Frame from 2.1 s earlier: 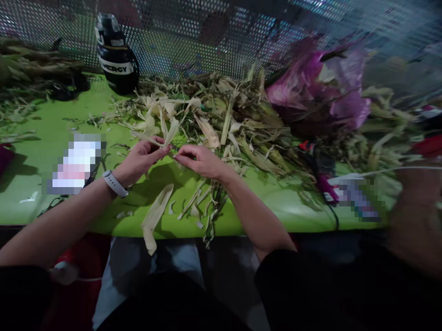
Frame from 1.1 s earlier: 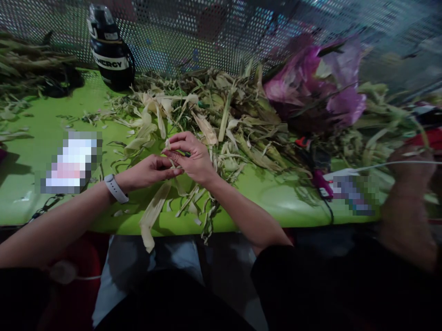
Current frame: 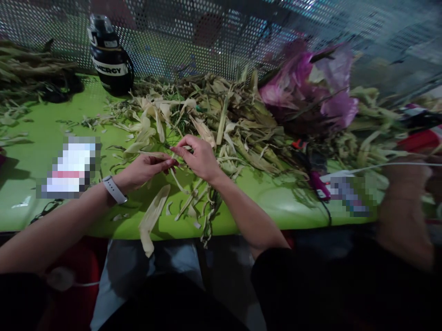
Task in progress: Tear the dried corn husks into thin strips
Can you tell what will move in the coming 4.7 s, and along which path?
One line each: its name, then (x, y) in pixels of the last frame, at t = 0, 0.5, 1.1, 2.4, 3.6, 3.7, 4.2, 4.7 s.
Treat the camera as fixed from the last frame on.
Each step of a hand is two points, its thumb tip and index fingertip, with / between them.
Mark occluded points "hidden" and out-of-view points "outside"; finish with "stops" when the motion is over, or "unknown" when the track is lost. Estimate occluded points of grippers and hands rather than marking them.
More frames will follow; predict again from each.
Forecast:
pale dried corn husk piece: (171, 162) (161, 145) (161, 144) (160, 147) (169, 148) (171, 149) (172, 163) (171, 157)
left hand: (176, 163)/(177, 165) (162, 146)/(166, 147) (165, 148)/(165, 148) (165, 148)/(161, 149) (172, 154)/(171, 156) (174, 156)/(172, 161) (181, 169)/(174, 177) (172, 156)/(174, 163)
right hand: (170, 148)/(177, 153) (165, 159)/(169, 166) (160, 166)/(160, 168) (170, 151)/(172, 152) (175, 140)/(177, 150) (175, 142)/(179, 143) (168, 147)/(168, 149) (174, 142)/(178, 155)

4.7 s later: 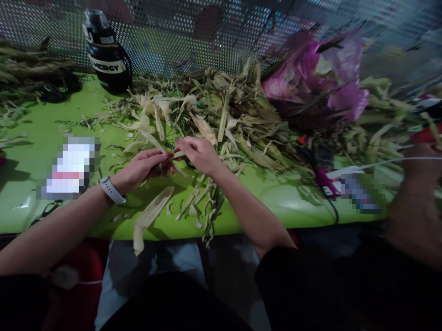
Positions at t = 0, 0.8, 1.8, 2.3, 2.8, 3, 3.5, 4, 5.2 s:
pale dried corn husk piece: (170, 156) (169, 161) (162, 142) (162, 141) (155, 137) (154, 137) (165, 143) (166, 145) (159, 140)
left hand: (171, 155)/(173, 162) (178, 161)/(174, 171) (166, 146)/(165, 149) (166, 147)/(163, 149) (162, 145)/(156, 141) (160, 144)/(154, 139) (167, 152)/(167, 142) (171, 155)/(171, 147) (161, 144)/(155, 140)
right hand: (173, 141)/(177, 154) (171, 152)/(181, 158) (172, 156)/(177, 161) (172, 152)/(176, 159) (154, 168)/(162, 163) (157, 164)/(162, 168) (172, 144)/(173, 147) (169, 145)/(173, 149) (166, 153)/(174, 130)

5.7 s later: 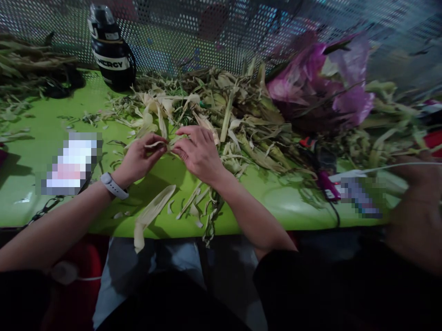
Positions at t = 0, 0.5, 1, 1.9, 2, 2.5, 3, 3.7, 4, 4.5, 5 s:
pale dried corn husk piece: (167, 144) (171, 148) (173, 147) (161, 145) (162, 145) (160, 145) (169, 145) (168, 138) (165, 134) (167, 137) (167, 145)
left hand: (171, 150)/(169, 145) (172, 155)/(171, 148) (172, 148)/(171, 149) (163, 143)/(152, 135) (161, 143)/(151, 136) (163, 144)/(157, 143) (170, 155)/(172, 149) (169, 147)/(161, 140) (165, 144)/(155, 137) (167, 148)/(158, 142) (170, 152)/(157, 144)
right hand: (173, 150)/(174, 148) (176, 142)/(178, 144) (177, 141)/(180, 144) (167, 149)/(176, 154) (168, 148)/(173, 153) (165, 157)/(169, 159) (175, 144)/(178, 150) (179, 139)/(183, 133) (187, 130)/(192, 133) (176, 140)/(180, 141) (170, 150)/(170, 150)

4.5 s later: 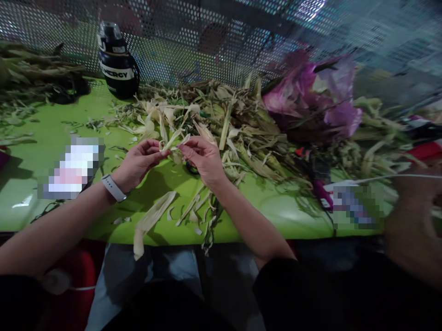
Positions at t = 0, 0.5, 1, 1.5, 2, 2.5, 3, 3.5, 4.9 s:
pale dried corn husk piece: (170, 144) (169, 151) (170, 155) (172, 156) (174, 156) (175, 162) (178, 169) (175, 165) (162, 147)
left hand: (169, 155)/(160, 148) (172, 158)/(160, 150) (173, 164)/(161, 151) (173, 168)/(170, 160) (175, 170)/(169, 157) (179, 177)/(178, 166) (184, 183)/(184, 176) (180, 166)/(182, 173) (170, 152)/(166, 150)
right hand: (179, 147)/(181, 148) (172, 157)/(171, 156) (172, 160)/(173, 161) (170, 156)/(179, 153) (170, 157)/(176, 159) (172, 157)/(177, 159) (170, 154)/(174, 161) (173, 153)/(180, 158) (174, 157)/(182, 161)

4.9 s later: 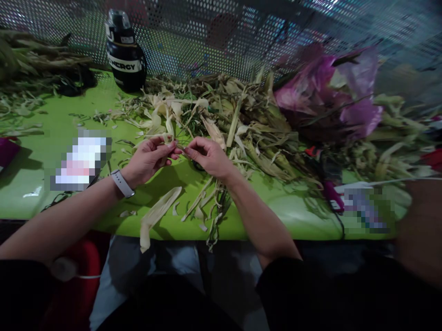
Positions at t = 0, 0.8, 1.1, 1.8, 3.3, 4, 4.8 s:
pale dried corn husk piece: (169, 141) (170, 140) (171, 142) (170, 139) (180, 169) (187, 167) (181, 156)
left hand: (178, 146)/(173, 145) (176, 143)/(171, 146) (180, 147)/(182, 142) (177, 145)/(177, 138) (183, 163)/(184, 168) (190, 168)/(184, 176) (185, 158)/(182, 163)
right hand: (182, 151)/(189, 156) (192, 143)/(196, 147) (171, 159)/(175, 167) (181, 153)/(185, 161) (178, 153)/(174, 153) (184, 141)/(178, 143) (181, 146)/(180, 149)

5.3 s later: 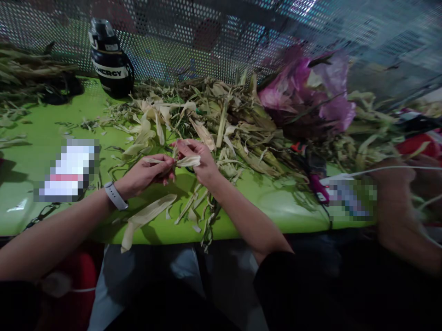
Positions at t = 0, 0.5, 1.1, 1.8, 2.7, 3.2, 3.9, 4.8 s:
pale dried corn husk piece: (178, 162) (169, 159) (173, 155) (162, 144) (170, 148) (172, 163) (168, 151) (160, 146)
left hand: (177, 162)/(172, 167) (174, 160)/(169, 162) (171, 157)/(171, 159) (165, 151)/(161, 145) (171, 158)/(172, 159) (176, 168)/(176, 170) unknown
right hand: (176, 139)/(172, 146) (171, 148)/(174, 154) (183, 133)/(184, 143) (160, 164)/(165, 173) (171, 148)/(170, 150) (170, 149)/(171, 148) (172, 144)/(175, 164) (169, 157)/(174, 167)

